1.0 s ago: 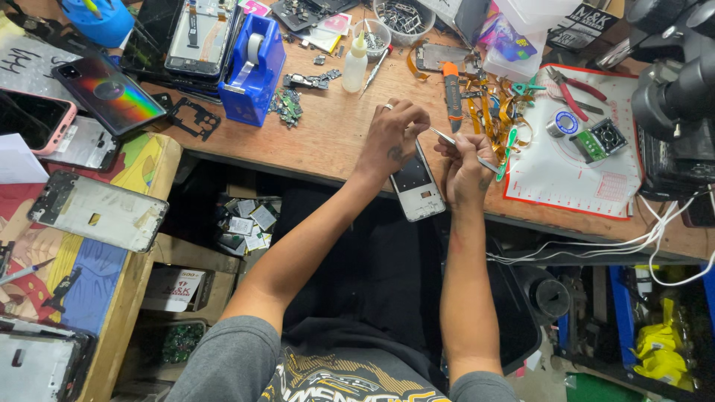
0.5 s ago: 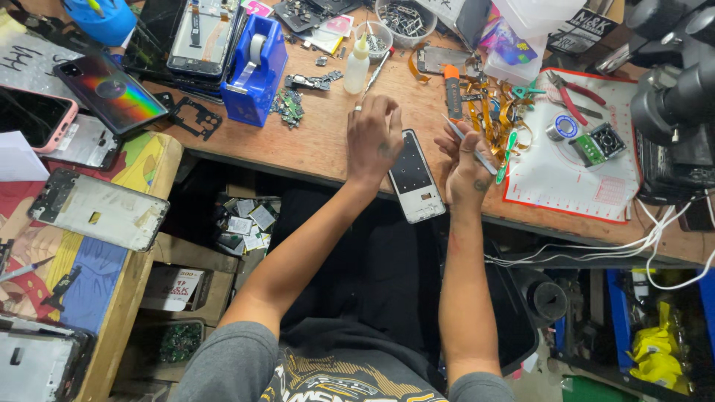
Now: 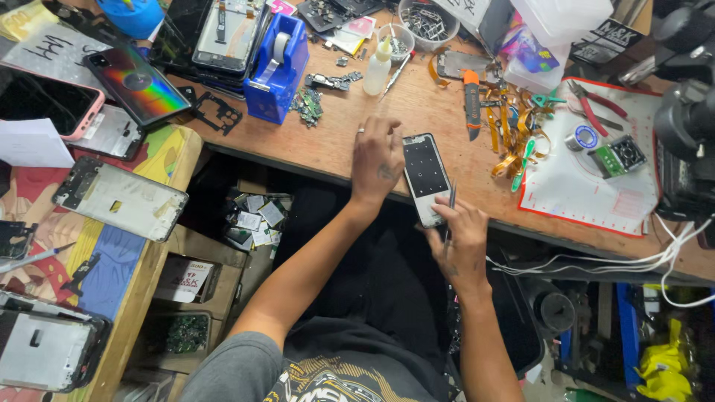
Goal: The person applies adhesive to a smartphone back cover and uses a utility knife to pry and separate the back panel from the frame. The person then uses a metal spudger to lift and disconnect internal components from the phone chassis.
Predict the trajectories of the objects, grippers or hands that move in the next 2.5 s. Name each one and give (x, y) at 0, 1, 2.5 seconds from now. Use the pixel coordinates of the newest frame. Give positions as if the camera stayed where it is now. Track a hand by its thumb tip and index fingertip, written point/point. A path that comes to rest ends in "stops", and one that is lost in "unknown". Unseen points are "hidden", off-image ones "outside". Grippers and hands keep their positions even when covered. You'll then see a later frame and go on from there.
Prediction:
black and silver phone chassis: (428, 179) (535, 177) (441, 142)
thin metal spudger: (450, 211) (568, 263) (451, 215)
left hand: (398, 129)/(397, 125) (444, 177)/(423, 134) (430, 161)/(430, 153)
right hand: (423, 224)/(436, 207) (557, 229)/(562, 231) (425, 204)/(442, 192)

